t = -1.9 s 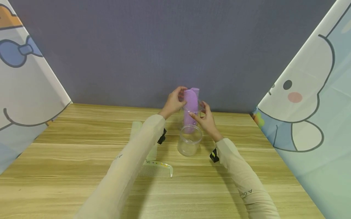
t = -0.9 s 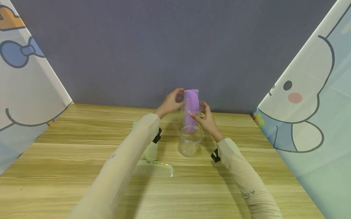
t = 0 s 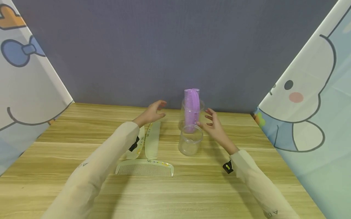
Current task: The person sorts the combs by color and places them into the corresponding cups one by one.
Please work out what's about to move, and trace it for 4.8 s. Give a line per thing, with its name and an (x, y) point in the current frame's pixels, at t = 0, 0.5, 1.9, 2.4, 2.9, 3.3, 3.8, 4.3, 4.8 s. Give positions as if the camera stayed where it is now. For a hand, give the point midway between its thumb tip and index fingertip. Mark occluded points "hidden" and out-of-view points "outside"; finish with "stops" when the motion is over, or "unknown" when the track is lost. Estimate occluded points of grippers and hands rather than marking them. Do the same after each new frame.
cream comb with yellow print: (152, 141) (152, 141) (153, 140) (153, 140) (153, 138) (154, 134) (157, 129) (161, 121) (165, 110)
left hand: (164, 108) (157, 120) (156, 127) (156, 126) (156, 124) (155, 118) (155, 110) (157, 103) (160, 91)
right hand: (204, 116) (201, 129) (194, 137) stops

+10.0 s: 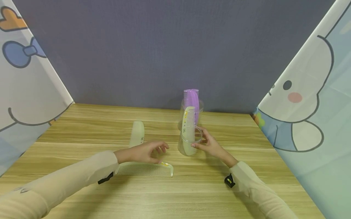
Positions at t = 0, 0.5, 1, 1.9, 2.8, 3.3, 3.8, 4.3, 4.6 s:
cream comb with yellow print: (144, 168) (144, 168) (144, 169) (144, 167) (144, 166) (147, 157) (155, 141) (163, 125) (167, 116)
left hand: (163, 158) (160, 167) (159, 171) (160, 169) (160, 164) (163, 151) (166, 131) (167, 111) (166, 100)

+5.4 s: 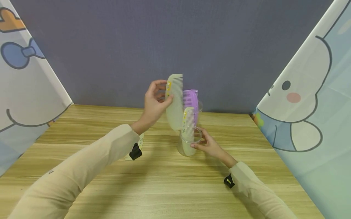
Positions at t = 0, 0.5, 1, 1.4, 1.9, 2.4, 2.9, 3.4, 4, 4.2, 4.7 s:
cream comb with yellow print: (174, 102) (185, 110) (188, 120) (189, 126) (188, 130) stops
left hand: (169, 88) (179, 95) (184, 108) (185, 114) (185, 118) (183, 118) (183, 118) (173, 121) (153, 122) (148, 121) (139, 123)

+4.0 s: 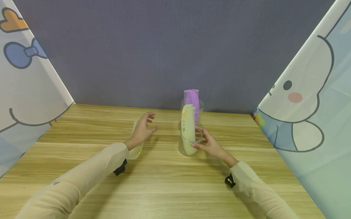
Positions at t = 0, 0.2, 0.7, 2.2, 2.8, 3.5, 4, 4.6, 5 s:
cream comb with yellow print: (136, 149) (136, 149) (136, 149) (136, 140) (136, 139) (137, 137) (141, 130) (149, 121) (156, 115)
left hand: (154, 121) (149, 120) (140, 123) (137, 124) (136, 122) (136, 116) (139, 107) (146, 98) (152, 92)

